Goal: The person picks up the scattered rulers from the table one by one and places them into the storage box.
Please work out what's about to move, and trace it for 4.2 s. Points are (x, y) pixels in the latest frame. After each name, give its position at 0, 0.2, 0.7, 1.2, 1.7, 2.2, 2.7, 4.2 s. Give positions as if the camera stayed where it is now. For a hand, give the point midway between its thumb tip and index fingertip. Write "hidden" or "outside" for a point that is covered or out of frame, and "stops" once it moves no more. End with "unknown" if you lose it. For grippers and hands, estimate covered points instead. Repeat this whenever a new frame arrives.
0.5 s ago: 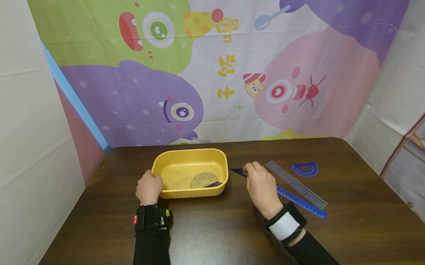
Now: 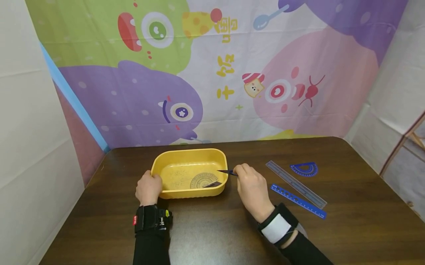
dark blue triangular set square: (229, 172) (225, 174) (219, 178) (215, 184) (209, 185) (205, 186) (219, 178) (209, 185)
right hand: (234, 171) (230, 172) (224, 176) (219, 180) (214, 182) (207, 184) (205, 184) (213, 183)

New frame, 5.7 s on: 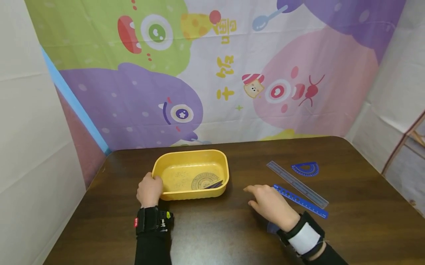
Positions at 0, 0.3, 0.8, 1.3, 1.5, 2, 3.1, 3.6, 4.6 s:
clear plastic protractor: (274, 228) (274, 228) (274, 228) (274, 228) (274, 228) (279, 221) (281, 221) (276, 222) (259, 212)
right hand: (242, 193) (247, 196) (255, 204) (262, 211) (263, 214) (264, 220) (271, 220) (269, 219) (255, 210)

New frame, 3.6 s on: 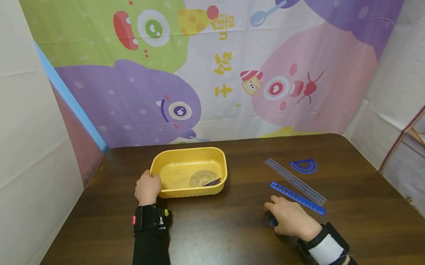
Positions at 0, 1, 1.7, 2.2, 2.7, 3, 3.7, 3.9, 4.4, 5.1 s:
clear plastic protractor: (273, 220) (257, 210) (242, 201) (235, 197) (228, 194) (223, 192) (211, 188) (208, 187) (204, 185) (204, 182)
right hand: (267, 216) (253, 208) (240, 198) (234, 192) (227, 188) (223, 185) (212, 183) (209, 183) (202, 181) (202, 177)

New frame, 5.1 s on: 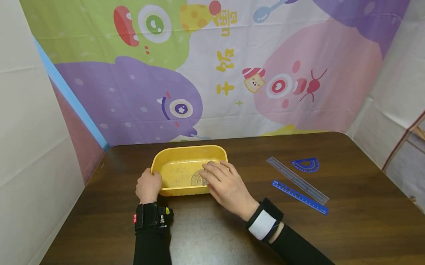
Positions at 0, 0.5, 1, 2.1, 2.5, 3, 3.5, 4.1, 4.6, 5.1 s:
clear plastic protractor: (207, 182) (210, 179) (213, 178) (212, 175) (210, 175) (206, 175) stops
right hand: (203, 175) (208, 174) (213, 173) (214, 167) (212, 169) (214, 172) (216, 174) (219, 172) (223, 170) (230, 170)

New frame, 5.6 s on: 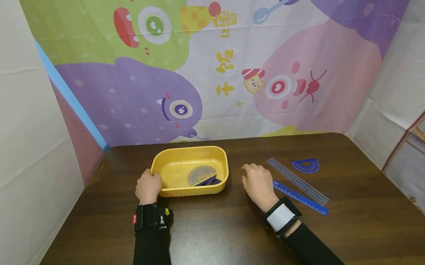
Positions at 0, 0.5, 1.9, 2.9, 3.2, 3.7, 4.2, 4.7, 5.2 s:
blue straight ruler: (299, 197) (299, 197) (299, 197) (299, 197) (306, 200) (275, 185) (274, 187) (272, 187) (306, 198)
right hand: (240, 171) (246, 170) (261, 177) (265, 179) (268, 181) (271, 184) (273, 183) stops

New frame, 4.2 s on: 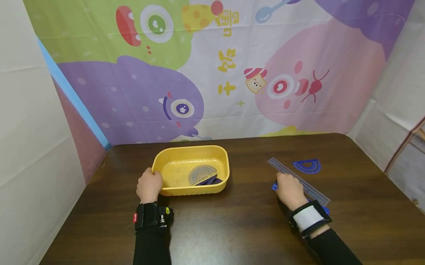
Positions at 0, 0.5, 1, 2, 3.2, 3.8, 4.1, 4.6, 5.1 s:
blue straight ruler: (275, 187) (273, 187) (307, 199) (301, 197) (276, 179) (263, 168) (255, 165) (215, 178) (217, 161)
right hand: (274, 183) (273, 183) (272, 180) (264, 177) (239, 169) (228, 170) (223, 170) (216, 171) (209, 173)

